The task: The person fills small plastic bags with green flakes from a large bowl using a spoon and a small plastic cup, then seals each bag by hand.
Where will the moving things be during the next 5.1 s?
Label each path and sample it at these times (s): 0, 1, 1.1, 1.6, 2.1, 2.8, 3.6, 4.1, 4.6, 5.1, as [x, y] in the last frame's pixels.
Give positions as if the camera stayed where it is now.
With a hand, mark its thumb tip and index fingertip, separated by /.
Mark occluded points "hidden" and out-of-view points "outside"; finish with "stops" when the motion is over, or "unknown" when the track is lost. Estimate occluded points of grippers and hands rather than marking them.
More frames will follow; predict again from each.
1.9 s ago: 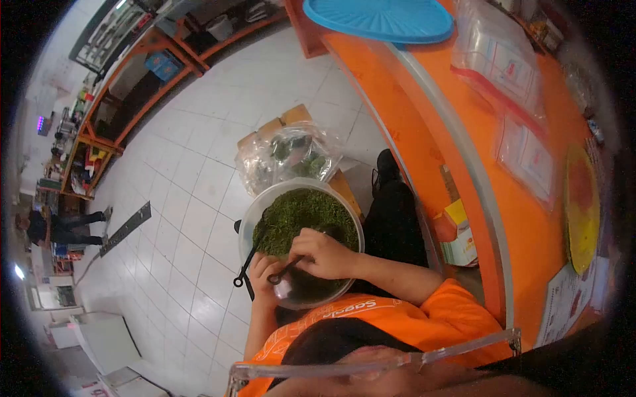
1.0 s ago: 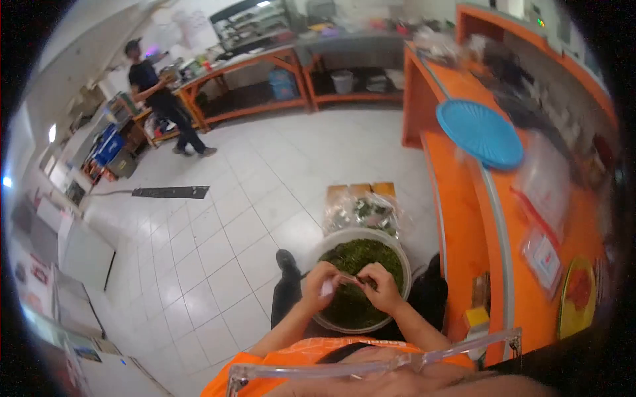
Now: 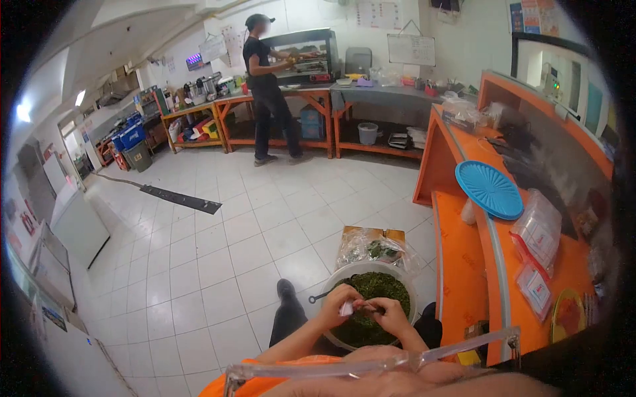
black long-handled spoon: [372, 308] [394, 303] [391, 311] [379, 304] [386, 303] [370, 302] [391, 303] [376, 305] [413, 287] [410, 283]
bunch of small empty plastic bags: [346, 309] [346, 311] [346, 311] [355, 303] [359, 312] [353, 309] [347, 303] [337, 294] [335, 296] [348, 306]
small clear plastic bag: hidden hidden hidden [366, 304] [368, 295] [358, 295] [357, 295] [345, 286] [345, 290] [358, 299]
left hand: [359, 305]/[359, 296] [319, 312]/[332, 276] [355, 301]/[359, 269] [361, 310]/[368, 292] [371, 308]/[367, 302] [355, 310]/[351, 306] [360, 307]/[357, 284] [355, 299]/[343, 273] [356, 302]/[341, 278] [363, 313]/[359, 284]
right hand: [366, 307]/[372, 309] [372, 304]/[375, 297] [369, 307]/[373, 299] [377, 307]/[376, 300] [371, 307]/[376, 306] [372, 308]/[376, 304] [376, 305]/[381, 302] [372, 308]/[372, 308] [410, 283]/[404, 289] [407, 280]/[405, 284]

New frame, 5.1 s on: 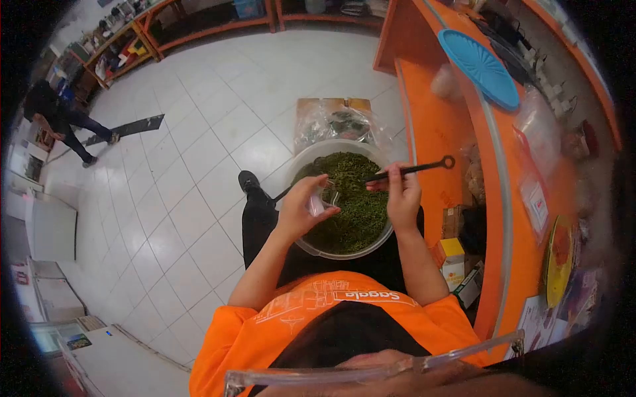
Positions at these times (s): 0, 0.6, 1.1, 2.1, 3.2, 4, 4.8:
black long-handled spoon: [392, 173] [333, 204] [336, 204] [338, 212] [348, 199] [339, 208] [346, 211]
bunch of small empty plastic bags: [315, 205] [311, 198] [310, 216] [323, 236] [320, 215] [318, 219] [324, 226]
small clear plastic bag: hidden hidden hidden hidden [337, 181] [322, 199] [333, 204]
left hand: [335, 211]/[324, 176] [327, 205]/[313, 180] [320, 204]/[319, 198] [337, 216]/[341, 198] [327, 207]/[323, 205] [329, 216]/[322, 210] [330, 222]/[338, 191]
right hand: [387, 168]/[384, 173] [338, 209]/[329, 194] [339, 205]/[333, 194] [340, 213]/[336, 204] [346, 202]/[349, 200] [333, 215]/[336, 208] [345, 214]/[340, 194]

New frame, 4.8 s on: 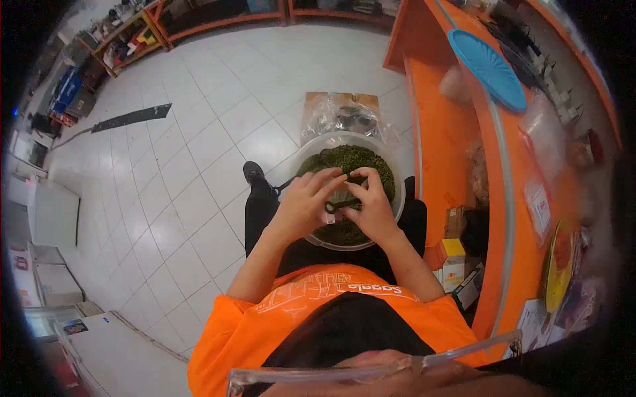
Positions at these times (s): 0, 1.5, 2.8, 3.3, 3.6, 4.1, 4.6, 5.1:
black long-handled spoon: [350, 202] [405, 172] [350, 194] [357, 167] [362, 159] [375, 181] [361, 192] [346, 191]
bunch of small empty plastic bags: [328, 215] [317, 196] [313, 206] [308, 197] [316, 204] [310, 196] [333, 217] [322, 209]
small clear plastic bag: [338, 195] [330, 184] [334, 196] [334, 167] hidden hidden hidden hidden
left hand: [334, 212]/[344, 182] [339, 201]/[326, 165] [325, 193]/[325, 189] [325, 190]/[313, 169] [325, 191]/[311, 157] [319, 183]/[315, 168] [344, 208]/[343, 197] [326, 199]/[320, 200]
right hand: [349, 205]/[345, 185] [408, 163]/[397, 167] [350, 196]/[346, 183] [343, 165]/[350, 172] [348, 152]/[348, 157] [360, 188]/[361, 181] [352, 202]/[355, 198] [354, 200]/[354, 193]

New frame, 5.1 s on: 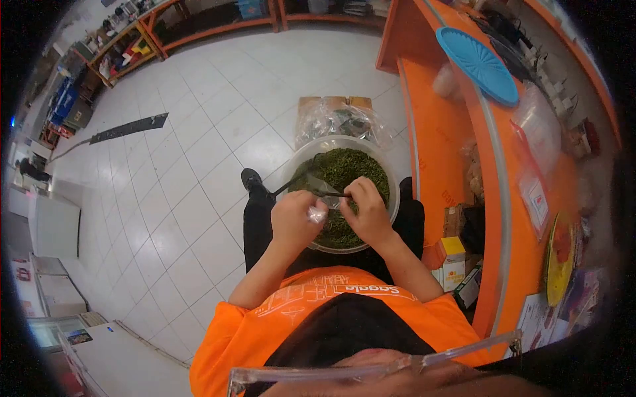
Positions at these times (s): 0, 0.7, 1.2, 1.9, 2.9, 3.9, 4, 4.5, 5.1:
black long-handled spoon: [339, 195] [362, 196] [378, 179] [389, 178] [342, 194] [332, 200] [333, 208] [355, 186] [342, 200]
bunch of small empty plastic bags: [316, 213] [303, 194] [302, 196] [315, 202] [305, 208] [319, 229] [319, 235] [320, 222] [333, 216]
small clear plastic bag: hidden hidden hidden hidden hidden hidden hidden [322, 184] [331, 199]
left hand: [319, 203]/[314, 205] [327, 193]/[313, 163] [324, 195]/[306, 164] [334, 207]/[323, 173] [317, 197]/[318, 194] [334, 206]/[337, 186] [338, 214]/[342, 192] [332, 208]/[325, 202] [327, 214]/[327, 204]
right hand: [348, 203]/[347, 196] [355, 200]/[360, 197] [372, 174]/[364, 184] [371, 174]/[369, 176] [348, 199]/[339, 184] [332, 206]/[329, 194] [340, 210]/[335, 202] [345, 194]/[354, 192] [337, 203]/[343, 204]

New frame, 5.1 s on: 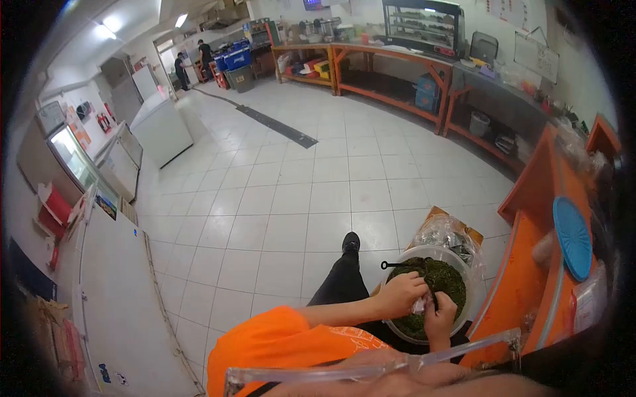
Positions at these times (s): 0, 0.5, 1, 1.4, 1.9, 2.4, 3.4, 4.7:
black long-handled spoon: [433, 297] [436, 294] [429, 289] [452, 291] [439, 300] [467, 298] [421, 291] [457, 271]
bunch of small empty plastic bags: [418, 305] [421, 303] [419, 302] [417, 292] [405, 270] [405, 272] [412, 282] [406, 294]
small clear plastic bag: [426, 292] [429, 279] [425, 275] [430, 285] [417, 265] [418, 268] [422, 283] hidden
left hand: [415, 301]/[421, 294] [419, 303]/[426, 296] [420, 307]/[428, 294] [425, 298]/[436, 274] [422, 279]/[417, 253] [421, 283]/[422, 249] [421, 294]/[426, 269] [417, 284]/[424, 259]
right hand: [429, 297]/[431, 301] [432, 295]/[434, 298] [429, 301]/[433, 284] [448, 292]/[448, 291] [435, 295]/[433, 300] [468, 293]/[459, 295] [426, 299]/[428, 289] [448, 268]/[449, 269]

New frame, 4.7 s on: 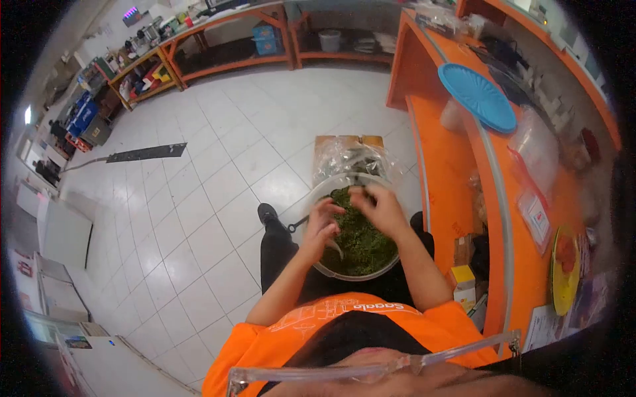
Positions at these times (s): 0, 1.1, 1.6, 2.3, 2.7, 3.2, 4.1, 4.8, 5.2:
black long-handled spoon: [366, 193] [371, 221] [359, 221] [379, 212] [367, 220] [398, 201] [378, 232] [359, 221] [354, 218]
bunch of small empty plastic bags: [332, 241] [343, 241] [340, 238] [330, 226] [319, 219] [315, 220] [326, 227] [323, 233] [324, 233]
small clear plastic bag: hidden [348, 216] [339, 216] [337, 215] [326, 209] [325, 211] [337, 220] [342, 225] [341, 225]
left hand: [334, 226]/[326, 199] [354, 239]/[350, 232] [340, 234]/[333, 231] [349, 233]/[334, 198] [344, 223]/[324, 190] [340, 224]/[316, 193] [346, 230]/[332, 205] [336, 223]/[333, 221] [337, 225]/[331, 214]
right hand: [354, 195]/[356, 194] [356, 230]/[361, 231] [362, 226]/[370, 228] [373, 215]/[376, 213] [360, 226]/[366, 232] [396, 198]/[389, 200] [367, 226]/[361, 220] [361, 224]/[358, 209] [350, 218]/[359, 216]

